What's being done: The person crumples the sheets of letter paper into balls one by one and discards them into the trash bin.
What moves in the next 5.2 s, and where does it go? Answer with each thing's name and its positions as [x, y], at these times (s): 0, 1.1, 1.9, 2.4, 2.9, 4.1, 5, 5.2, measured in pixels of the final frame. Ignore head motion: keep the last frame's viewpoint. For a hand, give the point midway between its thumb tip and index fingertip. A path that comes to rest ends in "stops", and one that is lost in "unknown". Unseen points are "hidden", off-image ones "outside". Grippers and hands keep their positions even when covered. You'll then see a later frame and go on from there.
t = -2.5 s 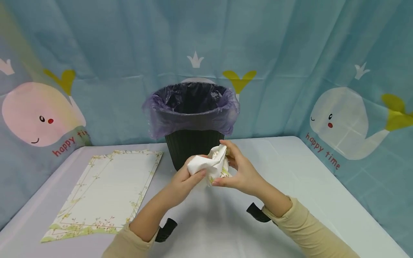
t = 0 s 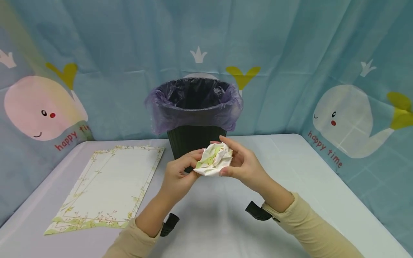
left hand: [197, 172] [205, 162] [206, 169] [208, 162] [204, 164] [206, 165] stops
right hand: [216, 154] [214, 171] [211, 163] [214, 152] [210, 162] [208, 155] [208, 164] [207, 162]

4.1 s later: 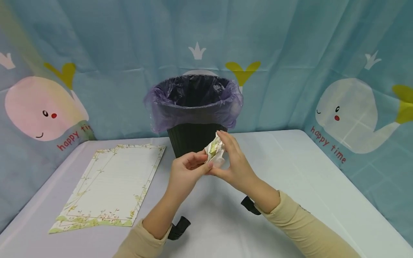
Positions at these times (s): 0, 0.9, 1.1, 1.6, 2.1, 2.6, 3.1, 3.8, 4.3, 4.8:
floral-bordered letter paper: [216, 151] [219, 161] [214, 158] [215, 167] [219, 159] [215, 161] [213, 164] [209, 173] [208, 165] [210, 165]
left hand: [206, 163] [208, 163] [208, 161] [208, 170] [205, 160] [209, 164] [209, 162] [209, 171] [207, 165] [203, 165]
right hand: [207, 153] [208, 162] [206, 161] [204, 164] [213, 159] [208, 161] [209, 164] [212, 173] [202, 172] [209, 171]

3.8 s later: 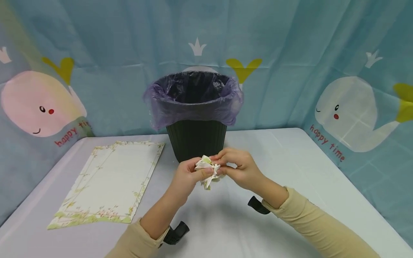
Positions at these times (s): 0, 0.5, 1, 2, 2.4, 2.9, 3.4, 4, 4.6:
floral-bordered letter paper: [208, 171] [207, 163] [209, 163] [212, 163] [202, 155] [203, 156] [203, 160] [207, 157] [209, 158]
left hand: [209, 169] [207, 163] [202, 163] [205, 158] [195, 153] [198, 155] [202, 157] [202, 154] [199, 158]
right hand: [212, 171] [202, 170] [208, 168] [210, 163] [201, 159] [206, 158] [205, 161] [206, 158] [207, 152]

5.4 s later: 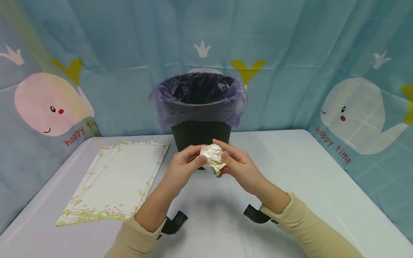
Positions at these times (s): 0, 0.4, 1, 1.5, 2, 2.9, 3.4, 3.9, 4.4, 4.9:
floral-bordered letter paper: [213, 158] [215, 155] [215, 156] [212, 154] [213, 154] [220, 153] [216, 149] [217, 152] [220, 153] [217, 156]
left hand: [204, 153] [207, 154] [208, 152] [204, 151] [205, 151] [208, 151] [205, 145] [209, 152] [210, 153] [211, 158]
right hand: [211, 148] [209, 154] [212, 149] [211, 145] [210, 149] [217, 156] [211, 145] [211, 157] [212, 152] [211, 157]

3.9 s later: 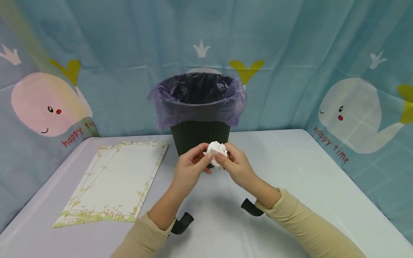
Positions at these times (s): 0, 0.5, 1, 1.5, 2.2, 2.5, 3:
floral-bordered letter paper: [216, 152] [220, 153] [217, 156] [217, 151] [233, 141] [238, 137] [239, 116]
left hand: [209, 152] [210, 152] [210, 158] [208, 153] [153, 92] [150, 83] [153, 88]
right hand: [211, 156] [211, 151] [211, 157] [212, 155] [228, 140] [234, 135] [237, 115]

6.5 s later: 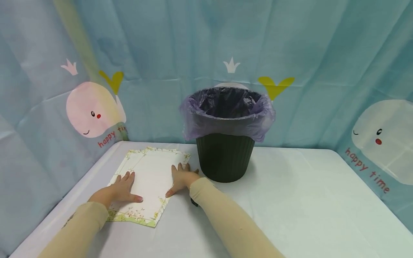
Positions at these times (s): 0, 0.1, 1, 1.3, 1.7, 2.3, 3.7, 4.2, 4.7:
floral-bordered letter paper: [146, 184] [146, 184] [149, 180] [152, 177] [172, 172] [202, 170] [225, 185] [235, 164] [233, 164]
left hand: [132, 188] [132, 188] [132, 183] [135, 173] [157, 160] [197, 167] [216, 168] [223, 155] [214, 148]
right hand: [164, 181] [164, 181] [169, 175] [171, 168] [186, 154] [214, 163] [228, 177] [232, 162] [222, 170]

